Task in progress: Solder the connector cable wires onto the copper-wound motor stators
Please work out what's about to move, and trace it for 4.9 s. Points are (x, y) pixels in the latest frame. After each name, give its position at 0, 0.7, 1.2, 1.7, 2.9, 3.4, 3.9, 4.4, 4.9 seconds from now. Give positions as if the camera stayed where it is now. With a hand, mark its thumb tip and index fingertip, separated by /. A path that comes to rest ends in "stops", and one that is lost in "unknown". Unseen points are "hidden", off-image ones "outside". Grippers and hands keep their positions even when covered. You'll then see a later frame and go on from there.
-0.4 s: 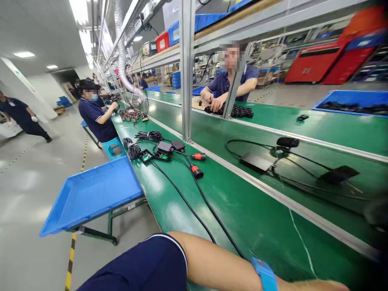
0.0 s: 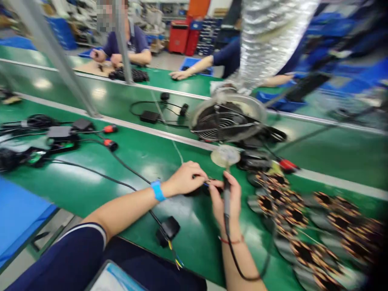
gray soldering iron: (227, 194) (223, 202) (216, 197) (219, 199) (226, 196) (255, 235) stops
copper-wound motor stator: (207, 188) hidden hidden hidden (213, 190) (219, 191) stops
black connector cap with cable: (193, 191) (200, 195) hidden hidden (196, 192) (198, 196) stops
copper-wound motor stator solder wire strand: (175, 145) (177, 155) hidden hidden (163, 134) (165, 139) (169, 144) (171, 145) (172, 146)
left hand: (207, 179)/(210, 185) (208, 192)/(203, 191) unknown
right hand: (212, 184)/(224, 173) (214, 192)/(222, 175) (206, 190)/(216, 172) (208, 191)/(220, 172) (216, 186)/(226, 172) (242, 222)/(241, 210) (236, 220)/(236, 209) stops

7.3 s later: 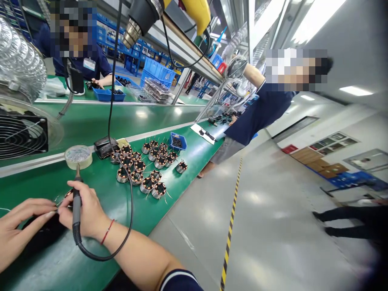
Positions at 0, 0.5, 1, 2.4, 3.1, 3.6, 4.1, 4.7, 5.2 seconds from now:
gray soldering iron: (77, 204) (77, 204) (78, 207) (97, 221) (93, 224) (89, 217) (80, 203) (71, 200) (81, 196)
black connector cap with cable: hidden hidden (45, 231) (49, 223) (50, 223) (49, 222) (47, 224) (36, 233) (36, 229)
right hand: (56, 212)/(64, 182) (56, 213)/(63, 185) (60, 210)/(62, 186) (84, 219)/(87, 210) (82, 220)/(83, 215) (81, 218)/(82, 201) (66, 203)/(60, 189) (65, 207)/(52, 194) (79, 209)/(62, 189)

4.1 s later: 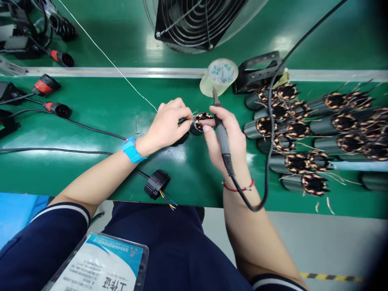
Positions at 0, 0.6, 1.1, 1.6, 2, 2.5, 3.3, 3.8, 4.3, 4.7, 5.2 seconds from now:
gray soldering iron: (222, 136) (207, 127) (219, 128) (224, 127) (225, 125) (211, 131) (212, 128) (231, 124) (213, 126) (213, 127) (225, 123)
copper-wound motor stator: (201, 124) (197, 127) (200, 130) (203, 131) (202, 131) (195, 127) (191, 124) (196, 129) (189, 128) (189, 124) (157, 87)
black connector cap with cable: (181, 136) (178, 139) (179, 136) (179, 137) (178, 139) (179, 141) (182, 139) (181, 138) (181, 141) (179, 137) (151, 106)
copper-wound motor stator solder wire strand: (115, 67) (96, 67) (100, 63) stops
left hand: (188, 121)/(191, 122) (188, 131)/(183, 133) (195, 125)/(192, 130) (198, 125)/(189, 132) (196, 135)/(189, 133) (185, 130)/(182, 130) (194, 128)/(192, 130) (197, 128)/(194, 131) (197, 124)/(186, 136) (192, 119)/(188, 126) (134, 101)/(133, 90)
right hand: (206, 127)/(210, 108) (197, 130)/(197, 110) (208, 139)/(209, 110) (214, 139)/(214, 106) (216, 137)/(218, 105) (205, 132)/(199, 114) (206, 129)/(204, 110) (221, 127)/(227, 101) (205, 129)/(203, 109) (206, 123)/(206, 105) (217, 118)/(216, 103)

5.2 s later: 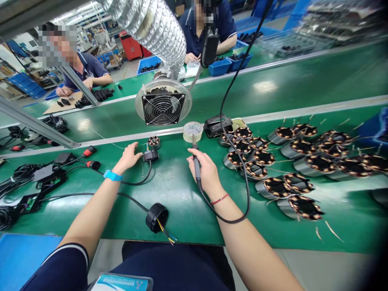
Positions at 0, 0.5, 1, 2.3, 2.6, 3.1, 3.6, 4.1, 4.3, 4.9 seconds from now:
gray soldering iron: (196, 162) (218, 198) (231, 173) (187, 179) (186, 179) (189, 174) (195, 177) (182, 194) (176, 197) (178, 194)
copper-wound motor stator: (233, 160) (233, 160) (229, 163) (178, 181) (178, 181) (181, 178) (184, 176) stops
black connector cap with cable: (156, 217) (156, 217) (156, 217) (156, 217) (156, 217) (156, 217) (157, 217) (156, 200) (156, 201) (156, 204)
copper-wound motor stator solder wire strand: (100, 136) (101, 150) (105, 138) stops
left hand: (141, 153)/(140, 147) (130, 158)/(133, 166) (148, 192)/(158, 191) (169, 179)/(166, 185) (170, 179)/(171, 186) (171, 182)/(172, 189) (166, 220)/(171, 209) (159, 186)/(162, 192) (158, 186)/(162, 192) (158, 190)/(165, 196)
right hand: (190, 159)/(187, 151) (215, 190)/(203, 179) (224, 170)/(224, 162) (177, 189)/(177, 171) (176, 189)/(176, 171) (178, 185)/(181, 167) (184, 184)/(186, 163) (174, 201)/(169, 182) (167, 201)/(163, 183) (167, 199)/(168, 182)

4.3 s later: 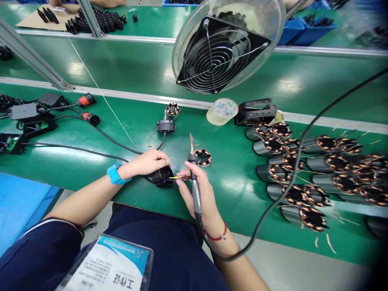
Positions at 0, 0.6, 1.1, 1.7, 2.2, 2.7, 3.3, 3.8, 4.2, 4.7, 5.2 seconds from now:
gray soldering iron: (195, 181) (196, 178) (203, 180) (232, 165) (239, 184) (238, 185) (238, 186) (237, 183) (224, 162) (213, 160) (216, 159)
black connector cap with cable: (162, 175) (165, 181) (167, 183) (176, 157) hidden hidden hidden hidden hidden (176, 162) (176, 162)
copper-wound motor stator solder wire strand: (102, 94) (102, 94) (102, 94) (132, 86) (137, 95) (139, 99) (140, 99) (140, 100) (137, 99) (133, 93) (133, 96)
left hand: (169, 162)/(171, 169) (174, 168)/(177, 175) (185, 181)/(180, 183) (189, 147)/(188, 153) (189, 145)/(189, 151) (189, 145)/(189, 150) (190, 145)/(190, 151) (191, 145)/(190, 150) (191, 144)/(191, 150) (190, 145)/(189, 151) (194, 149)/(192, 156)
right hand: (180, 181)/(184, 163) (180, 179)/(188, 162) (186, 178)/(195, 163) (218, 157)/(225, 142) (229, 176)/(225, 168) (224, 175)/(220, 167) (223, 175)/(221, 166) (222, 173)/(223, 163) (209, 154)/(213, 138) (197, 157)/(208, 140) (197, 155)/(211, 140)

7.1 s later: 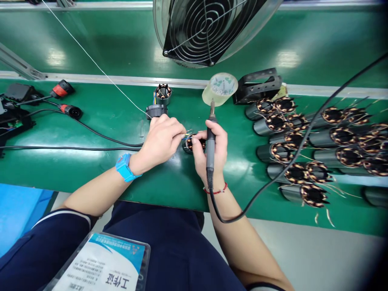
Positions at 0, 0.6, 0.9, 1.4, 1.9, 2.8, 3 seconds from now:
gray soldering iron: (210, 145) (212, 150) (228, 176) (227, 181) (225, 180) (222, 168) (216, 153)
copper-wound motor stator solder wire strand: (103, 72) (113, 68) (106, 75) (115, 83) (118, 84) (117, 81) (114, 79)
right hand: (194, 140)/(205, 123) (194, 147)/(204, 128) (211, 165)/(216, 152) (210, 170)/(215, 164) (210, 170)/(215, 162) (205, 160)/(218, 142) (200, 145)/(204, 128)

